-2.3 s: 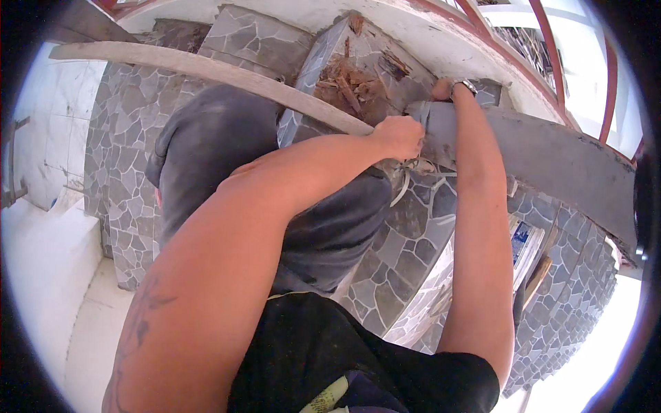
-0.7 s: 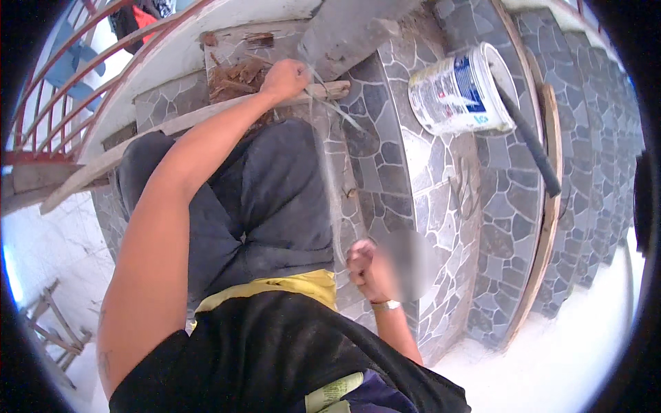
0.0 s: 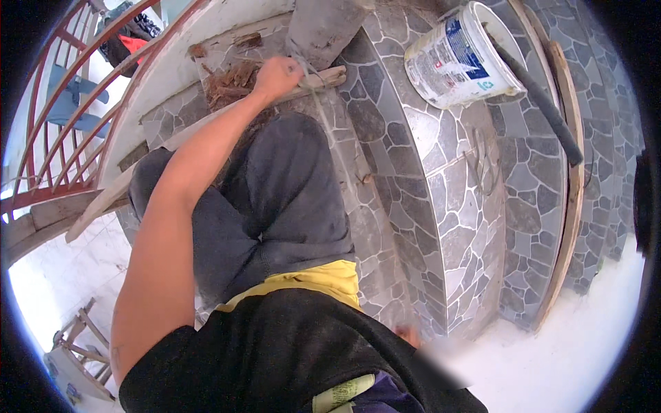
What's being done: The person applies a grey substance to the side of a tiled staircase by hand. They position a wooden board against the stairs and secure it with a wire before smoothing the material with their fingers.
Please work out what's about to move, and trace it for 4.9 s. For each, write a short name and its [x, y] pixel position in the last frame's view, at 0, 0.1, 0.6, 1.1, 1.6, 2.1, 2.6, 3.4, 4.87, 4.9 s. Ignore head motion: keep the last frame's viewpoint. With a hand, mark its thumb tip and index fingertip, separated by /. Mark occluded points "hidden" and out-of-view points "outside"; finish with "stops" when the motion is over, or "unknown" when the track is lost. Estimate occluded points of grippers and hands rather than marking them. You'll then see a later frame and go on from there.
long grey-green tie strap: [330, 139] [334, 133] [297, 86] [292, 92] [307, 96] [322, 88] [309, 64] [292, 83] [312, 83] [314, 84]
left hand: [301, 65]/[296, 69] [304, 68]/[299, 71] [308, 65]/[302, 70] [309, 64]/[300, 70] [311, 72]/[309, 70] [299, 86]/[299, 80] [310, 90]/[312, 87] [308, 81]/[312, 74] [301, 75]/[297, 78] [303, 76]/[298, 79]
right hand: [388, 318]/[387, 320] [379, 330]/[379, 328] [324, 82]/[327, 72] [315, 88]/[318, 86] [331, 89]/[335, 89] [334, 86]/[337, 88] [331, 61]/[325, 76] [283, 117]/[290, 138] [272, 38]/[278, 36] [266, 39]/[272, 36]

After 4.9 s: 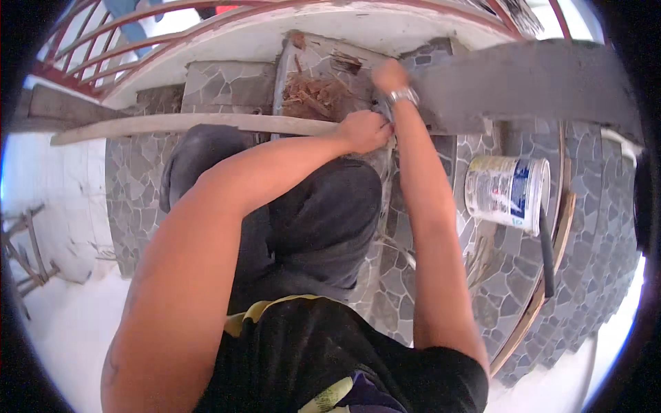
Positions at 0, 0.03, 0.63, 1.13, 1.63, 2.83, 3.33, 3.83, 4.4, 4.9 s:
long grey-green tie strap: [390, 139] [392, 141] [387, 181] [380, 179] [358, 170] [403, 204] [406, 229] [413, 242] [458, 270] [451, 252]
left hand: [392, 131]/[384, 128] [393, 133]/[383, 129] [397, 141]/[393, 132] [392, 144]/[387, 136] [378, 141]/[374, 133] [402, 116]/[389, 116] [397, 122]/[391, 122] [398, 125]/[388, 119] [393, 119]/[381, 118] [393, 119]/[378, 116]
right hand: [380, 74]/[384, 75] [374, 71]/[378, 71] [402, 111]/[406, 116] [395, 112]/[394, 114] [381, 114]/[382, 115] [409, 251]/[398, 254] [408, 309]/[401, 312] [422, 347]/[415, 349] outside outside/[511, 410]

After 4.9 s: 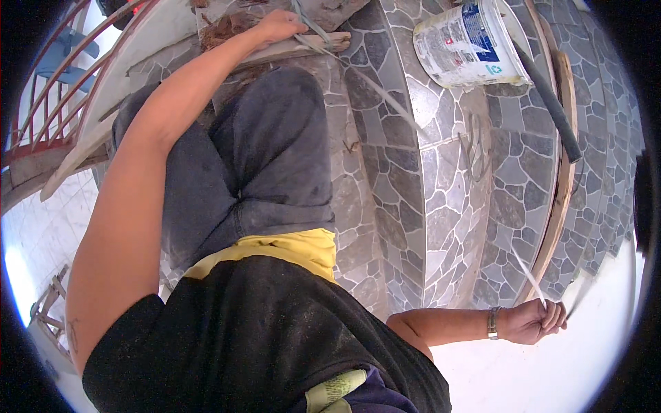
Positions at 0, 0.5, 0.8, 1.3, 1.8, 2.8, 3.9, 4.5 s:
long grey-green tie strap: [408, 118] [312, 150] [320, 135] [324, 108] [314, 119] [328, 79] [312, 50] [335, 46]
left hand: [307, 26]/[292, 31] [306, 25]/[292, 29] [306, 25]/[290, 31] [303, 27]/[290, 27] [302, 25]/[287, 30] [303, 28]/[291, 32] [316, 25]/[302, 31] [312, 34]/[318, 26]
right hand: [561, 326]/[566, 321] [391, 170]/[385, 166] [349, 124]/[343, 125] [328, 53]/[332, 53] [330, 102]/[336, 101] [319, 99]/[315, 97] [317, 63]/[317, 72] [354, 67]/[359, 68]

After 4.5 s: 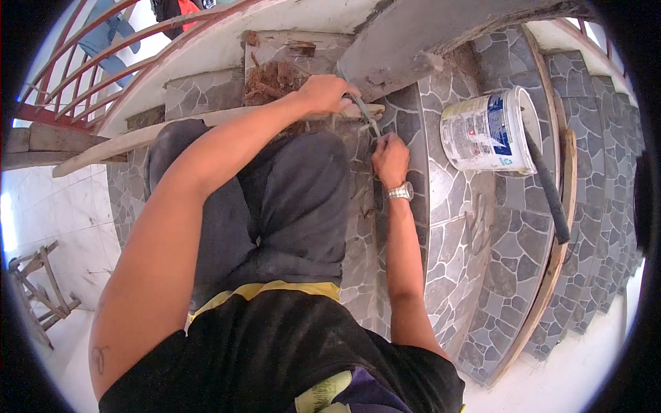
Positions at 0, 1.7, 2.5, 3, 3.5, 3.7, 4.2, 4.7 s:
long grey-green tie strap: [367, 116] [356, 83] [346, 80] [351, 133] [322, 131] [327, 128] [331, 122] [360, 116]
left hand: [349, 101]/[355, 93] [355, 111]/[358, 107] [346, 114]/[346, 111] [346, 97]/[351, 91] [334, 75]/[330, 84] [326, 70]/[325, 82] [326, 71]/[332, 89] [332, 85]/[333, 91]
right hand: [381, 138]/[384, 140] [326, 57]/[329, 52] unknown

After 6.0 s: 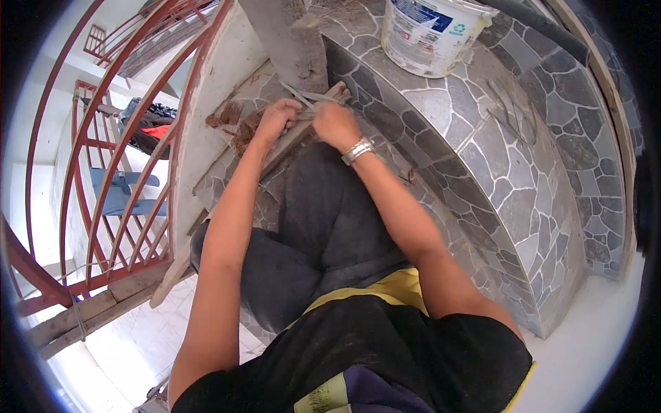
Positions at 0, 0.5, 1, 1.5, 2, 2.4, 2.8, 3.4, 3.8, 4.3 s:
long grey-green tie strap: [302, 98] [297, 107] [327, 105] [333, 113] [332, 105] [351, 112] [353, 118] [346, 116] [341, 120] [349, 128]
left hand: [292, 112]/[296, 110] [291, 114]/[290, 109] [312, 93]/[308, 94] [322, 110]/[319, 104] [312, 104]/[316, 90] [303, 100]/[305, 87] [308, 111]/[303, 96] [313, 100]/[306, 87] [302, 105]/[305, 93] [311, 103]/[300, 99]
right hand: [311, 111]/[317, 112] [310, 109]/[311, 114] [350, 114]/[347, 122] [352, 122]/[352, 128] [357, 114]/[355, 124] [403, 137]/[401, 145] [409, 150]/[404, 157] [402, 146]/[392, 153] [406, 158]/[399, 164] [409, 179]/[397, 176]

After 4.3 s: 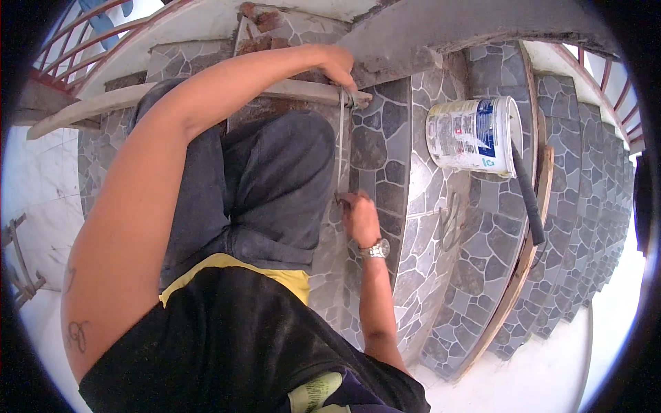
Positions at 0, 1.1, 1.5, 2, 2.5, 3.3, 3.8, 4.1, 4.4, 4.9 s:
long grey-green tie strap: [343, 129] [339, 111] [341, 112] [335, 128] [356, 95] [350, 108] [348, 108] [347, 98] [355, 112] [354, 101]
left hand: [338, 84]/[331, 72] [344, 82]/[345, 78] [345, 85]/[348, 77] [345, 91]/[349, 76] [339, 87]/[347, 76] [325, 67]/[332, 61] [328, 68]/[330, 54] [331, 16]/[328, 26] [343, 73]/[324, 58] [344, 81]/[330, 68]
right hand: [348, 205]/[342, 194] [350, 83]/[344, 77] [349, 83]/[343, 80] [352, 86]/[357, 87] [369, 113]/[370, 121] [358, 151]/[359, 153] [365, 160]/[358, 164] [365, 165]/[358, 169] [376, 159]/[366, 163] [391, 92]/[382, 103]

